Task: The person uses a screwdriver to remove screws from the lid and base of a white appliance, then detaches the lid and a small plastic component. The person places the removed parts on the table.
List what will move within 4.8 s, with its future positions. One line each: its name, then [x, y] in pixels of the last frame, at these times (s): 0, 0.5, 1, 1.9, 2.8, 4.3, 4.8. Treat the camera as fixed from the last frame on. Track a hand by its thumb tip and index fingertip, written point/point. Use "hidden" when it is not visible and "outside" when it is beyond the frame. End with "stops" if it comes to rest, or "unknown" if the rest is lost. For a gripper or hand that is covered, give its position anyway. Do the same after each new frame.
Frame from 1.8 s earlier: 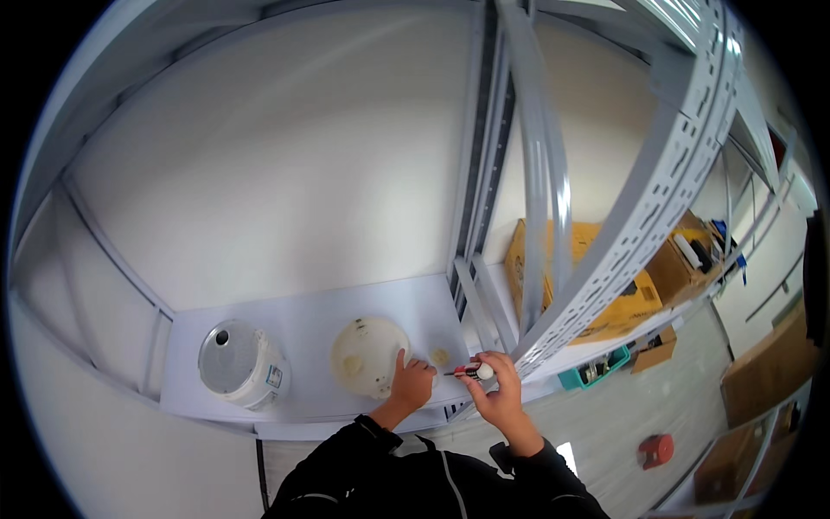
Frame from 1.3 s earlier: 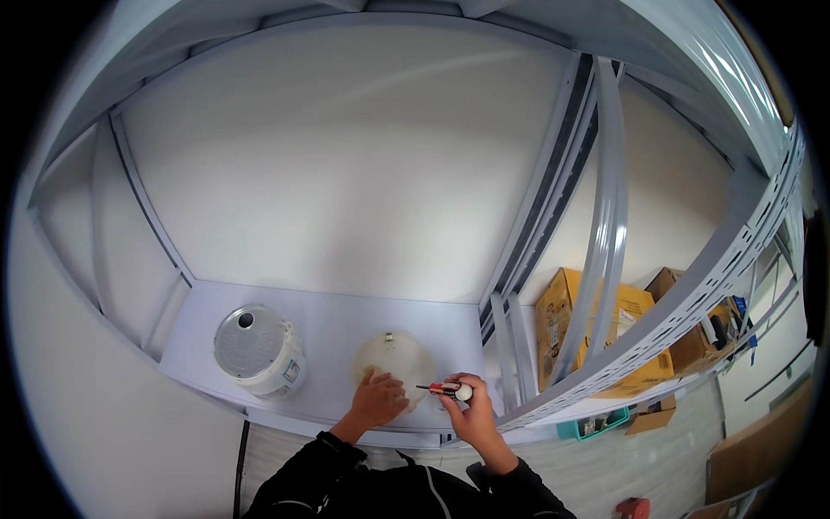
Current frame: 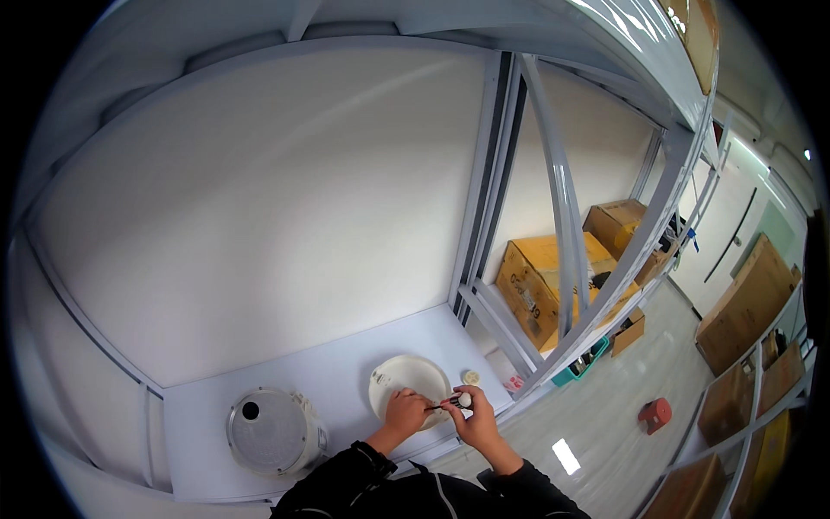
right hand: [446, 405]/[459, 389] [438, 423]/[447, 406] [432, 412]/[441, 397] [440, 404]/[452, 385] [443, 408]/[445, 394] [445, 406]/[442, 394] [442, 401]/[444, 391]

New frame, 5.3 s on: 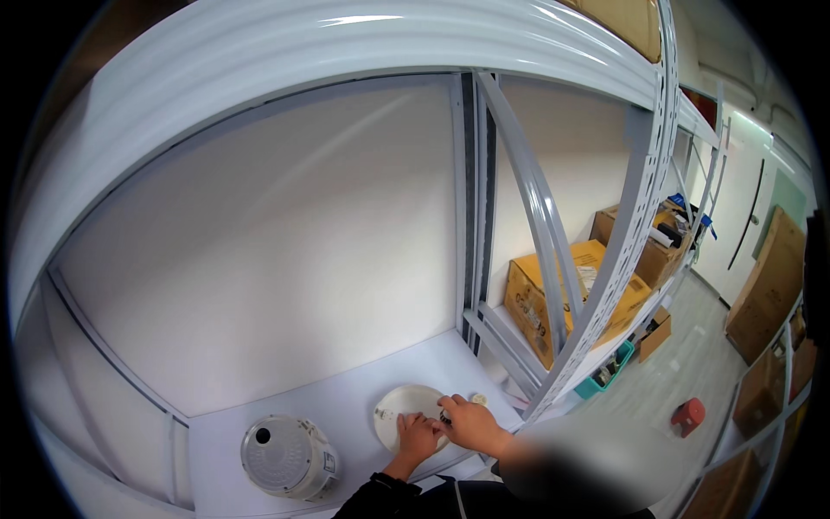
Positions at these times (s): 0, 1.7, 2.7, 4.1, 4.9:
red, black and white screwdriver: [445, 416] [438, 401] [452, 394] [527, 397] [518, 403]
left hand: [441, 431]/[434, 428] [441, 428]/[435, 419] [443, 416]/[435, 415] [473, 428]/[474, 419] [433, 444]/[433, 419]
right hand: [440, 423]/[442, 406] [434, 408]/[432, 386] [450, 397]/[453, 378] [526, 406]/[535, 382] [514, 408]/[508, 400]

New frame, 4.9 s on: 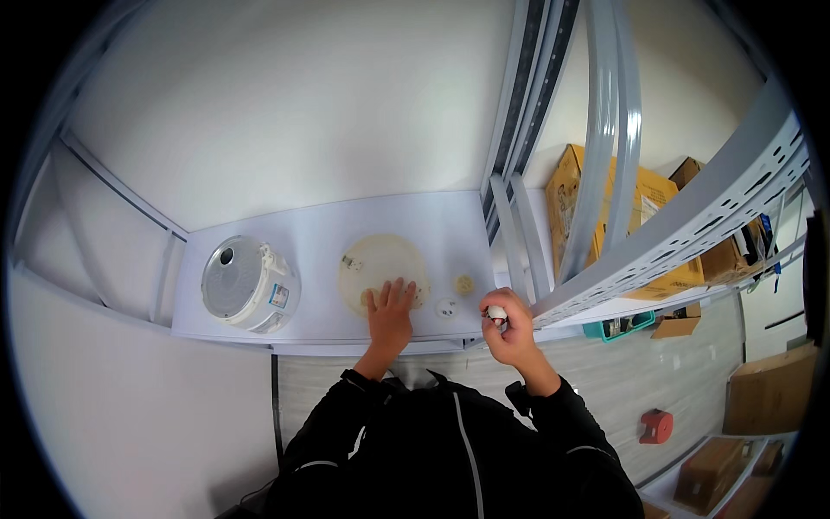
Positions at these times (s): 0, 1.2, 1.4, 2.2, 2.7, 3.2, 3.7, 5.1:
red, black and white screwdriver: [494, 314] [333, 356] [320, 364] [320, 400] [375, 377] [414, 345] [422, 309] [457, 283]
round white plastic lid: [383, 275] [307, 320] [298, 334] [272, 322] [306, 319] [368, 307] [379, 285] [396, 260]
curved white plastic latch piece: hidden [313, 338] [305, 351] [304, 374] [381, 332] [426, 306] [432, 270] [430, 252]
left hand: [401, 311]/[411, 284] [304, 354]/[297, 329] [296, 365]/[288, 344] [259, 346]/[251, 327] [307, 354]/[311, 349] [371, 343]/[376, 344] [377, 326]/[381, 331] [388, 296]/[402, 294]
right hand: [489, 317]/[484, 305] [307, 361]/[318, 327] [292, 367]/[309, 341] [294, 409]/[305, 381] [351, 382]/[366, 361] [403, 356]/[413, 338] [413, 319]/[421, 303] [446, 288]/[448, 250]

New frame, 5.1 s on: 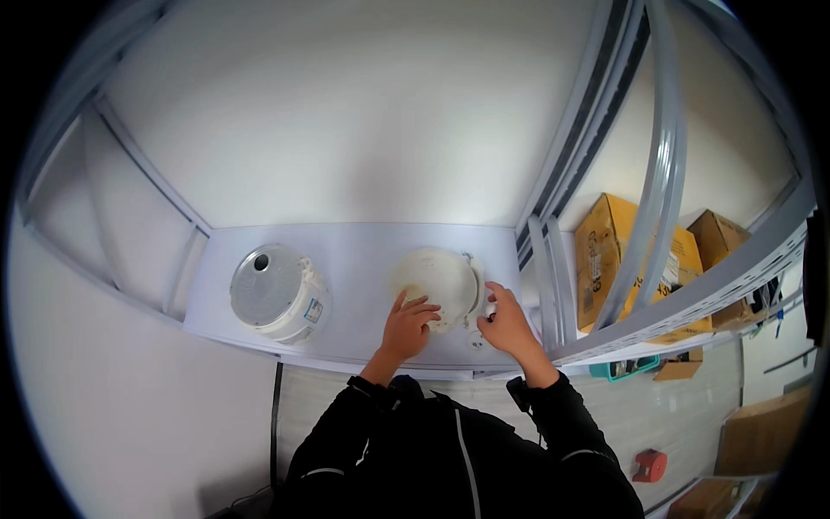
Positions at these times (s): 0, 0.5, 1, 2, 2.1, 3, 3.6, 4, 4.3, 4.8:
red, black and white screwdriver: [492, 317] [476, 317] [418, 302] [275, 308] [276, 307] [248, 290] [245, 281] stops
left hand: [421, 322]/[435, 321] [407, 323]/[418, 319] [312, 301]/[310, 294] [292, 315]/[289, 309] [292, 315]/[289, 309] [293, 316]/[291, 310] [292, 320]/[286, 311] [292, 321]/[289, 307] [292, 320]/[288, 307] [293, 320]/[284, 311]
right hand: [480, 320]/[486, 284] [465, 316]/[471, 287] [415, 303]/[427, 278] [270, 311]/[289, 287] [270, 310]/[289, 287] [248, 297]/[255, 250] [250, 291]/[238, 251] [239, 284]/[228, 251] [241, 284]/[232, 250] [243, 289]/[233, 247]

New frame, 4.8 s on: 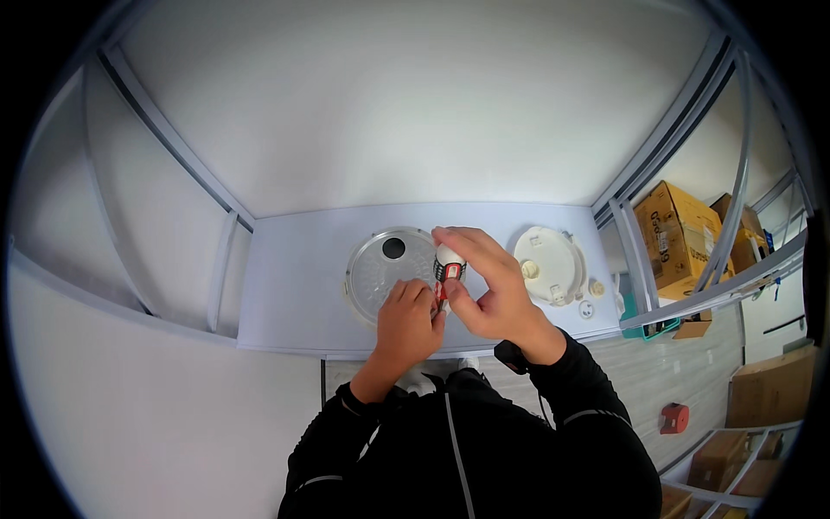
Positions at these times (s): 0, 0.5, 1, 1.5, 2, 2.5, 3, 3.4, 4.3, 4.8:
red, black and white screwdriver: [446, 271] [453, 270] [452, 267] [448, 271] [451, 264] [450, 260] [465, 253] [465, 258] [463, 281] [462, 281]
white appliance body with metal top plate: [398, 275] [399, 274] [399, 274] [398, 274] [399, 274] [399, 273] [399, 274] [400, 280] [412, 266] [412, 266]
left hand: [439, 315]/[432, 306] [441, 313]/[434, 303] [444, 310]/[436, 301] [440, 308]/[436, 296] [445, 309]/[433, 304] [449, 308]/[432, 304] [447, 305]/[433, 300] [410, 330]/[402, 311] [446, 313]/[434, 304] [442, 312]/[433, 305]
right hand: [438, 287]/[438, 232] [450, 284]/[445, 230] [441, 288]/[440, 232] [438, 286]/[444, 227] [449, 277]/[451, 222] [448, 275]/[451, 220] [460, 268]/[475, 215] [462, 273]/[486, 217] [459, 292]/[476, 246] [456, 293]/[471, 247]

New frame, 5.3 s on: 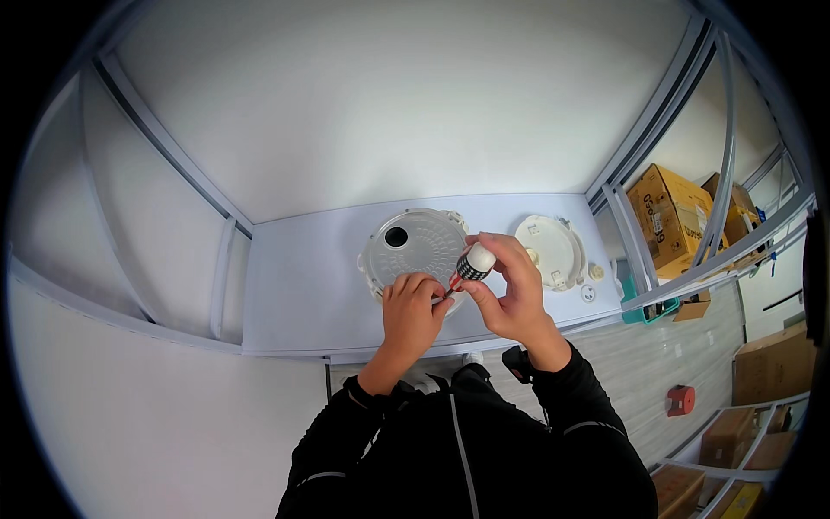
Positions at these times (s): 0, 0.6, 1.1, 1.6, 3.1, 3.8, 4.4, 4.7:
red, black and white screwdriver: [468, 269] [461, 276] [465, 268] [468, 262] [483, 233] [479, 258] [477, 269] [468, 276]
white appliance body with metal top plate: [416, 258] [417, 259] [417, 258] [417, 258] [418, 257] [422, 259] [435, 256] [436, 256]
left hand: [449, 302]/[439, 295] [448, 302]/[438, 296] [449, 301]/[438, 294] [450, 300]/[436, 294] [442, 306]/[430, 288] [448, 308]/[423, 284] [441, 310]/[438, 293] [438, 308]/[437, 292]
right hand: [464, 282]/[475, 236] [461, 293]/[461, 245] [457, 285]/[468, 231] [459, 275]/[474, 220] [476, 244]/[498, 195] [473, 269]/[501, 216] [469, 281]/[497, 231] [460, 289]/[483, 241]

